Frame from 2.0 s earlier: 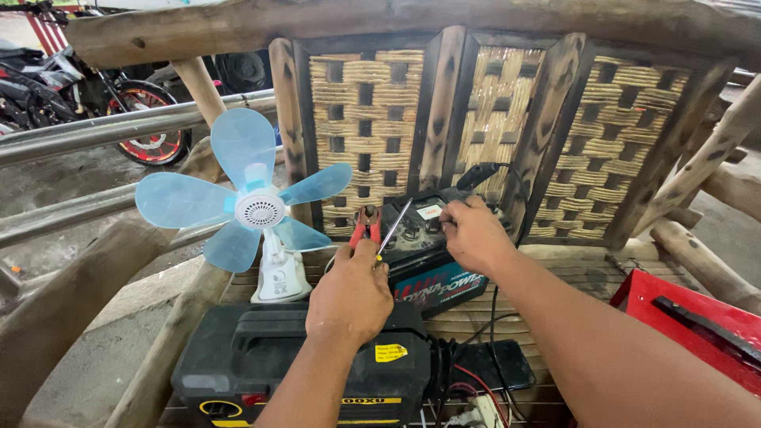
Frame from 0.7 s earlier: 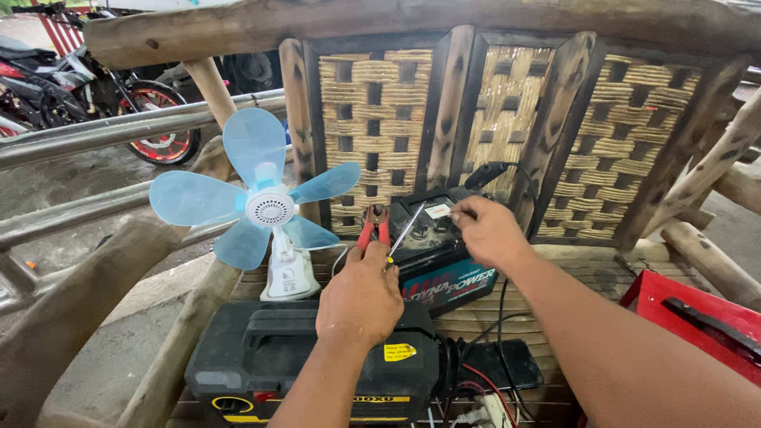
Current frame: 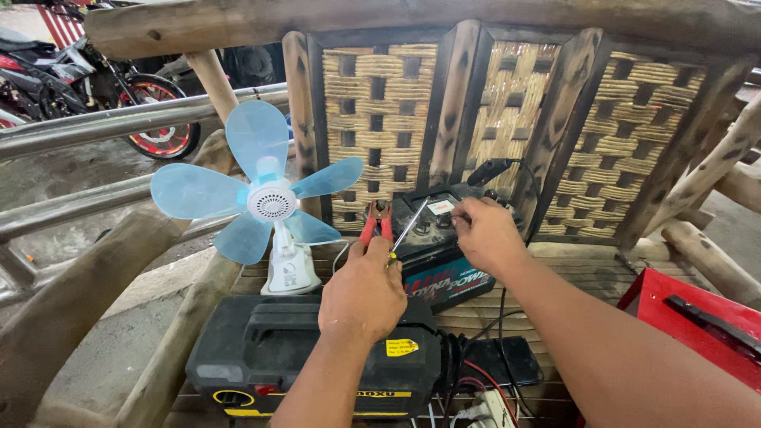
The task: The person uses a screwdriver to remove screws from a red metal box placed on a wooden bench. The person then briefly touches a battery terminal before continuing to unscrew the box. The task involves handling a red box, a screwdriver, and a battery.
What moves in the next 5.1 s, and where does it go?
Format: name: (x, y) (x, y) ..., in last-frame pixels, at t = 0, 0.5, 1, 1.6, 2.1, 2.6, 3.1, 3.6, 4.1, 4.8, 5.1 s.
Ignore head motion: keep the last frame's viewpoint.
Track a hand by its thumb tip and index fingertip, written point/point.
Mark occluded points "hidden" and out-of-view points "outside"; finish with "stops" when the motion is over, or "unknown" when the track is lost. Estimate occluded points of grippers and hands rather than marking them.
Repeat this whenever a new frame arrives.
yellow-handled screwdriver: (398, 241) (398, 241) (397, 239) (579, 367) outside outside outside outside outside outside outside
red metal box with black handle: (704, 331) (704, 331) (704, 331) (704, 331) (704, 331) (704, 331) (704, 331) (704, 331) (704, 331) (704, 331) outside
small metal screw: hidden hidden (489, 231) (728, 420) hidden hidden hidden hidden hidden hidden hidden
left hand: (396, 267)/(385, 249) (396, 268)/(385, 248) (395, 265)/(386, 246) (641, 416)/(629, 405) outside outside outside outside outside outside outside
right hand: (457, 221)/(456, 214) (456, 217)/(456, 211) (494, 232)/(490, 230) (757, 427)/(737, 417) outside outside outside outside outside outside outside

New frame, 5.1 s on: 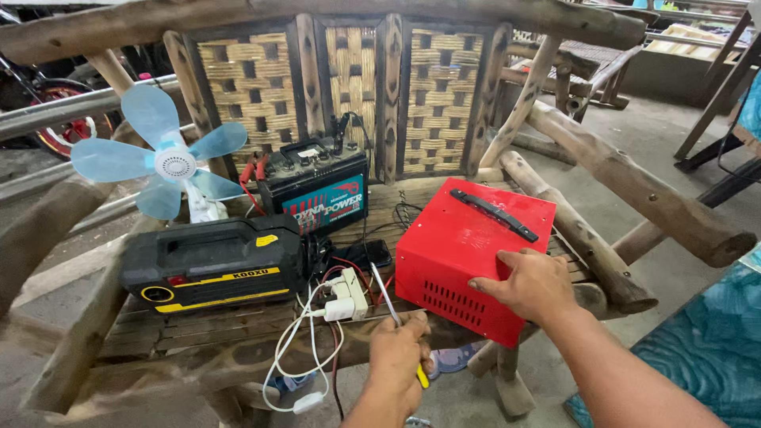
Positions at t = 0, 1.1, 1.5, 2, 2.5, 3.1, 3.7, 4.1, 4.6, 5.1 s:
yellow-handled screwdriver: (398, 322) (410, 324) (426, 342) (417, 352) (426, 346) (456, 351) (455, 354) (454, 356) (460, 354) (464, 355)
red metal box with black handle: (473, 254) (468, 238) stops
left hand: (420, 314)/(419, 320) (434, 320)/(432, 325) (448, 331)/(448, 337) (436, 339)/(438, 344) (447, 336)/(451, 351) (456, 359)/(451, 372) (457, 361)/(450, 372) (457, 362)/(451, 379) (464, 362)/(462, 376) (464, 364)/(469, 372)
right hand: (472, 286)/(503, 257) (487, 250)/(504, 242) (473, 337)/(463, 333) (452, 346)/(443, 340) (462, 336)/(454, 334) (500, 297)/(503, 312) (499, 303)/(494, 305) (494, 305)/(492, 308) (499, 302)/(491, 306) (506, 303)/(494, 303)

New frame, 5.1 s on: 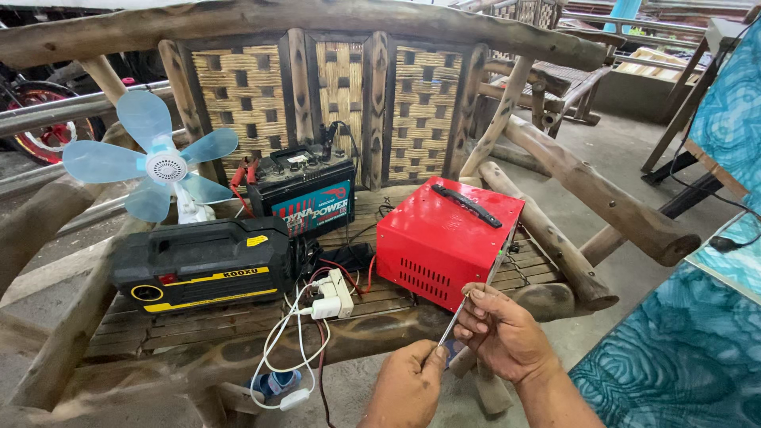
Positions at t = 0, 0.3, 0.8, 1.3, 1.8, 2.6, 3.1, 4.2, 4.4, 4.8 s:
yellow-handled screwdriver: (441, 342) (440, 342) (441, 341) (423, 351) (422, 345) (426, 344) (425, 344) (427, 343) (431, 339) (432, 338)
small metal screw: (467, 295) (463, 298) (467, 294) (447, 302) (443, 307) (448, 307) stops
left hand: (442, 350)/(446, 358) (441, 347)/(446, 360) (442, 348)/(449, 361) (426, 358)/(429, 363) (420, 360)/(419, 366) (426, 353)/(428, 357) (426, 351)/(427, 356) (428, 350)/(431, 352) stops
right hand: (479, 293)/(468, 294) (473, 294)/(465, 293) (478, 291)/(466, 287) (484, 259)/(483, 256) (472, 258)/(480, 245) (479, 258)/(481, 245) (477, 257)/(479, 244) (477, 256)/(479, 244) (477, 261)/(486, 246) (459, 324)/(458, 330)

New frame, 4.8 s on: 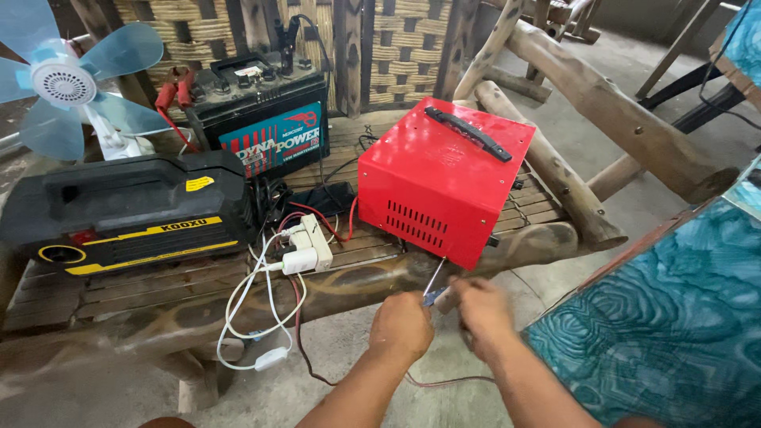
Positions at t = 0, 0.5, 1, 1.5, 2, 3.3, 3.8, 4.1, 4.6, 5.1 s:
left hand: (423, 311)/(425, 309) (426, 316)/(420, 304) (416, 315)/(409, 319) (416, 313)/(417, 325) (415, 309)/(417, 321) (415, 310)/(419, 319) (415, 307)/(417, 320) (412, 316)/(407, 309) (415, 306)/(417, 315) (418, 308)/(423, 318)
right hand: (455, 278)/(453, 284) (427, 278)/(426, 292) (420, 284)/(424, 300) (428, 283)/(421, 292) (427, 286)/(424, 292) (425, 289)/(419, 294) (426, 287)/(421, 296) (416, 288)/(422, 306) (423, 288)/(421, 298) (424, 286)/(419, 297)

